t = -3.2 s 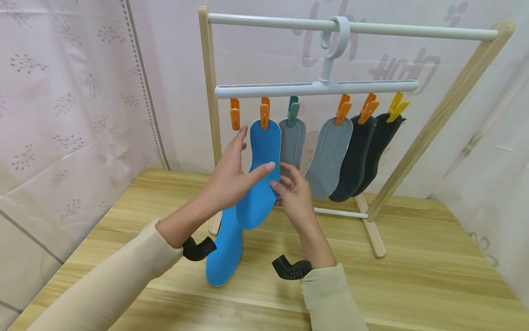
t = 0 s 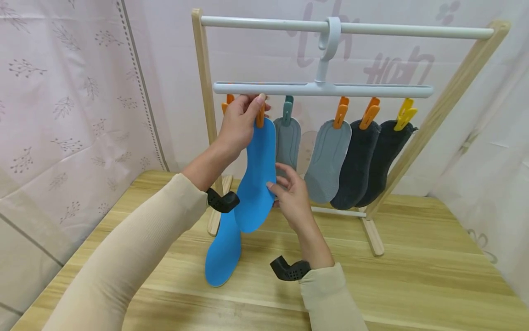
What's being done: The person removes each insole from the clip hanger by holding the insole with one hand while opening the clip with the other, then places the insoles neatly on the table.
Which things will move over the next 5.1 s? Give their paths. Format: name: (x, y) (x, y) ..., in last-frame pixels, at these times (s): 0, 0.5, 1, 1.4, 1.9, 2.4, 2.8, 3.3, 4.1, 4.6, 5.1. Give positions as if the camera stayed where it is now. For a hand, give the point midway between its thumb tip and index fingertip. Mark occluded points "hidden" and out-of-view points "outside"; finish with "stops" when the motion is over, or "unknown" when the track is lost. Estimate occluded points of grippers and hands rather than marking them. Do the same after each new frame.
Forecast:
blue insole: (258, 177) (261, 179) (261, 187) (260, 197) (260, 208) (261, 217) (261, 228) (255, 235) (253, 238) (252, 241) (252, 242)
right hand: (280, 172) (283, 174) (283, 182) (280, 191) (280, 200) (280, 210) (280, 218) (272, 225) (271, 228) (271, 230) (271, 233)

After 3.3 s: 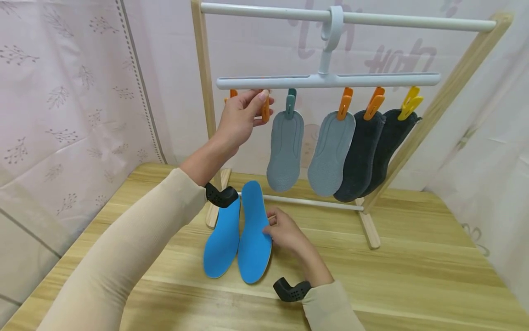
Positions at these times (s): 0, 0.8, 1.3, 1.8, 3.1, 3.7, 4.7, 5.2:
gray insole: (285, 152) (285, 152) (285, 152) (285, 152) (285, 152) (285, 152) (287, 161) (292, 163)
right hand: (273, 223) (271, 225) (271, 228) (272, 230) (290, 174) (310, 159) (304, 162) (305, 165)

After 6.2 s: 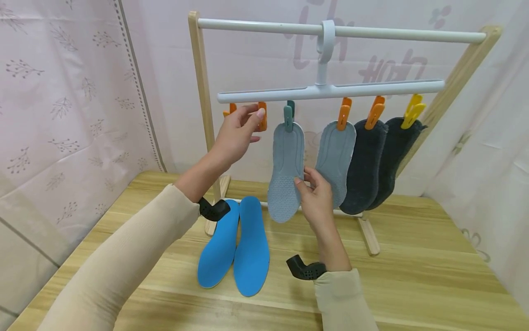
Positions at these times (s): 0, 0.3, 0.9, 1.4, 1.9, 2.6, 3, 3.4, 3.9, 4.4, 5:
left hand: (271, 110) (274, 121) (286, 153) (294, 149) (301, 130) (300, 104) (305, 104) stops

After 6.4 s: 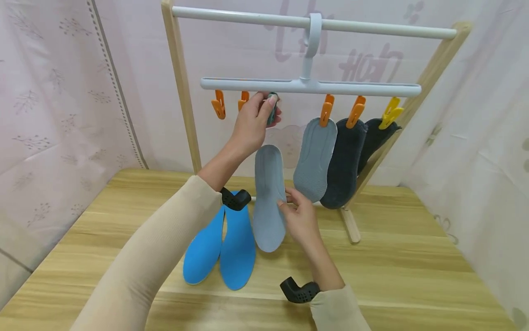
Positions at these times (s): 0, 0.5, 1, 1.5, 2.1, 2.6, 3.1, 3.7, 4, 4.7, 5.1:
gray insole: (269, 199) (270, 216) (271, 229) (269, 235) stops
gray insole: (315, 160) (315, 160) (315, 160) (315, 160) (315, 160) (315, 160) (315, 160) (315, 160) (307, 165) stops
white clip hanger: (306, 85) (307, 86) (307, 87) (307, 87) (306, 88) (306, 87) (305, 87) (293, 87) stops
teal clip: (272, 109) (273, 110) (274, 112) (274, 113) (274, 113) (273, 114) (271, 112) (260, 112) stops
left hand: (287, 101) (288, 103) (288, 106) (288, 107) (287, 107) (287, 107) (285, 106) (274, 106) stops
right hand: (287, 194) (288, 207) (287, 217) (283, 224) (282, 228) (288, 222) (307, 192) (329, 174) (328, 168) (316, 172) (317, 173)

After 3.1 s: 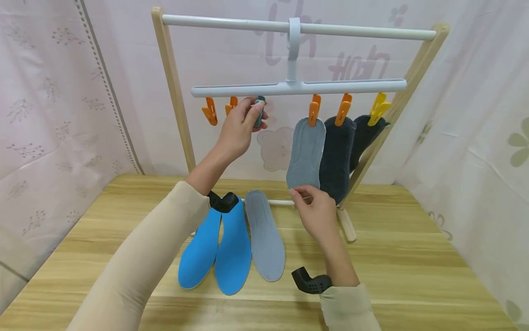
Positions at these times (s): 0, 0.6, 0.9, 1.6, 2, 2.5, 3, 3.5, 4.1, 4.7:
gray insole: (306, 157) (306, 157) (296, 163) (295, 167) (297, 168) (297, 168) (298, 170) (295, 172) (292, 173) (290, 173)
white clip hanger: (293, 87) (281, 87) (281, 87) (281, 87) (280, 88) (282, 88) (281, 86) (269, 82) stops
teal clip: (259, 111) (248, 111) (247, 111) (249, 111) (249, 111) (250, 111) (249, 109) (240, 96) stops
orange clip: (314, 110) (314, 110) (314, 110) (314, 110) (314, 110) (314, 110) (314, 110) (314, 110) (314, 110) (290, 115)
left hand: (274, 106) (264, 106) (263, 107) (264, 107) (264, 107) (265, 107) (260, 107) (265, 132) (292, 110) (298, 102)
right hand: (300, 191) (320, 172) (319, 166) (308, 171) (309, 172) (309, 172) (312, 171) (309, 172) (306, 173) (305, 173)

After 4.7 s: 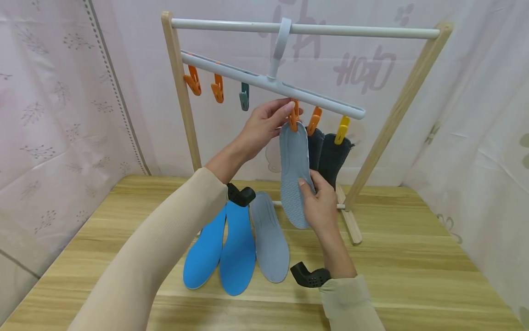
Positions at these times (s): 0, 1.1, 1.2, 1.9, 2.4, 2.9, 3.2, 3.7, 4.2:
gray insole: (295, 175) (293, 176) (293, 176) (293, 177) (293, 180) (293, 183) (290, 188) (286, 202) (288, 215)
right hand: (310, 175) (306, 177) (306, 177) (307, 178) (308, 180) (307, 182) (304, 190) (300, 198) (302, 206)

